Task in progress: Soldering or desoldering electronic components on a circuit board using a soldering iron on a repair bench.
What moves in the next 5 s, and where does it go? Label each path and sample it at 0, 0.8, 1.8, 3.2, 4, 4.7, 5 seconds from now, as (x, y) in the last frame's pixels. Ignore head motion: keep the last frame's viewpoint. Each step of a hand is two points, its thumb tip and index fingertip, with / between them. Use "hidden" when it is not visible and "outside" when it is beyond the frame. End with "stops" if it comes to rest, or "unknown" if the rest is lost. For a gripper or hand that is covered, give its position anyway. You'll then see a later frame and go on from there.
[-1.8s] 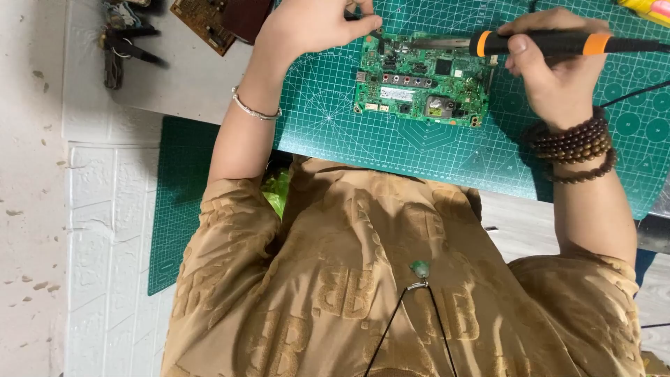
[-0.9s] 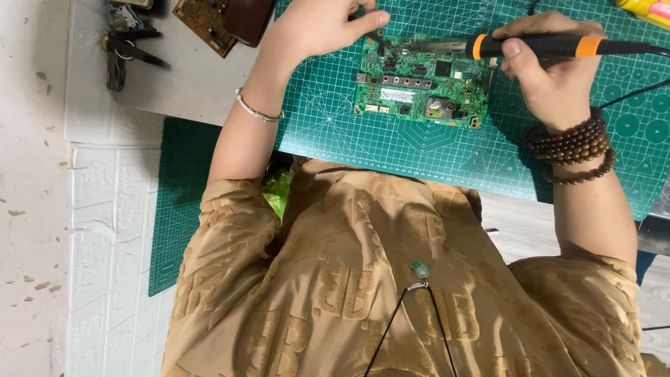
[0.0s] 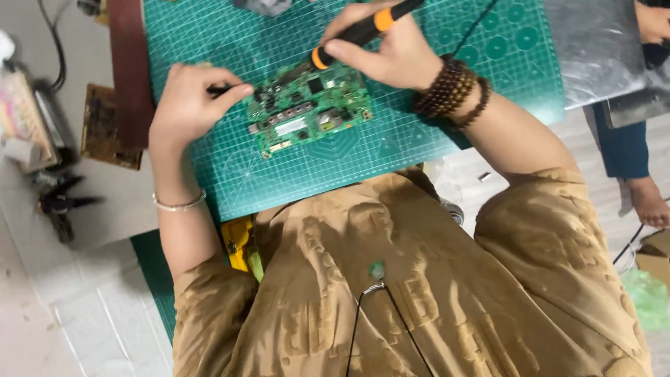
left hand: (252, 86)/(246, 94) (246, 89)/(243, 97) (249, 90)/(245, 96) (249, 86)/(241, 95) (246, 83)/(240, 88) stops

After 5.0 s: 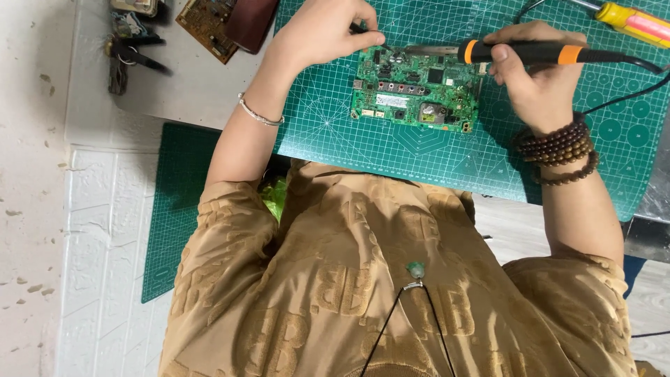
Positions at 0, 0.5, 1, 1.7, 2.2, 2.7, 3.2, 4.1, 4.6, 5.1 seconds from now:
black and orange soldering iron: (508, 51) (516, 51) (523, 50) (520, 50) (521, 50) (522, 50) (525, 48) (536, 43) (535, 44) (531, 44)
left hand: (383, 38)/(370, 39) (382, 39)/(369, 41) (386, 42)/(374, 40) (387, 47)/(381, 39) (388, 47)/(382, 42) (390, 46)/(383, 41) (390, 46)/(383, 41) (389, 45)/(382, 40) (390, 50)/(381, 45) (391, 51)/(382, 45)
right hand: (496, 43)/(489, 43) (505, 40)/(498, 45) (512, 39)/(505, 42) (509, 38)/(504, 41) (509, 39)/(504, 44) (513, 39)/(503, 42) (517, 36)/(506, 38) (530, 25)/(522, 37) (529, 25)/(530, 37) (523, 27)/(521, 41)

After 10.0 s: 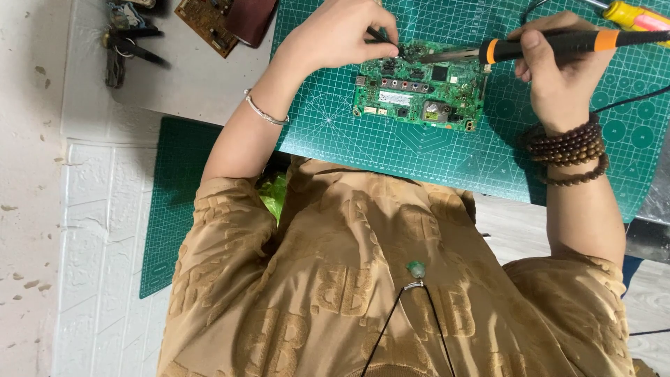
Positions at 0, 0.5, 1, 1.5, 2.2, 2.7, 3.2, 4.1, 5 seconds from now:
right hand: (527, 29)/(519, 41) (525, 31)/(517, 39) (536, 27)/(528, 37) (538, 27)/(529, 34) (533, 29)/(524, 37) (539, 29)/(526, 34) (532, 28)/(522, 37) (533, 30)/(522, 36) (548, 39)/(535, 48)

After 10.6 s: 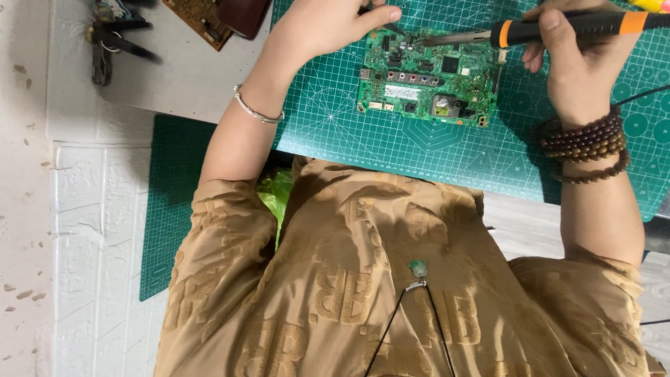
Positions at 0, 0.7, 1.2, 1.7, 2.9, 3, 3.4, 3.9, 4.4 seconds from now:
black and orange soldering iron: (555, 28) (567, 28) (566, 29) (560, 33) (549, 46) (549, 46) (548, 46) (564, 46) (559, 38)
black tweezers: (389, 26) (382, 17) (402, 24) (400, 23) (401, 14) (399, 13) (381, 4) (379, 4) (401, 13)
left hand: (395, 16)/(373, 23) (402, 20)/(368, 32) (403, 15)/(367, 26) (403, 15)/(367, 28) (401, 8)/(380, 18) (400, 9)/(382, 17) (399, 6)/(380, 15) (398, 8)/(384, 13) (400, 8)/(379, 19)
right hand: (548, 17)/(535, 18) (563, 15)/(547, 13) (556, 19)/(541, 7) (550, 21)/(533, 11) (537, 32)/(527, 33) (539, 36)/(524, 28) (538, 35)/(522, 24) (558, 35)/(545, 34) (550, 29)/(532, 18)

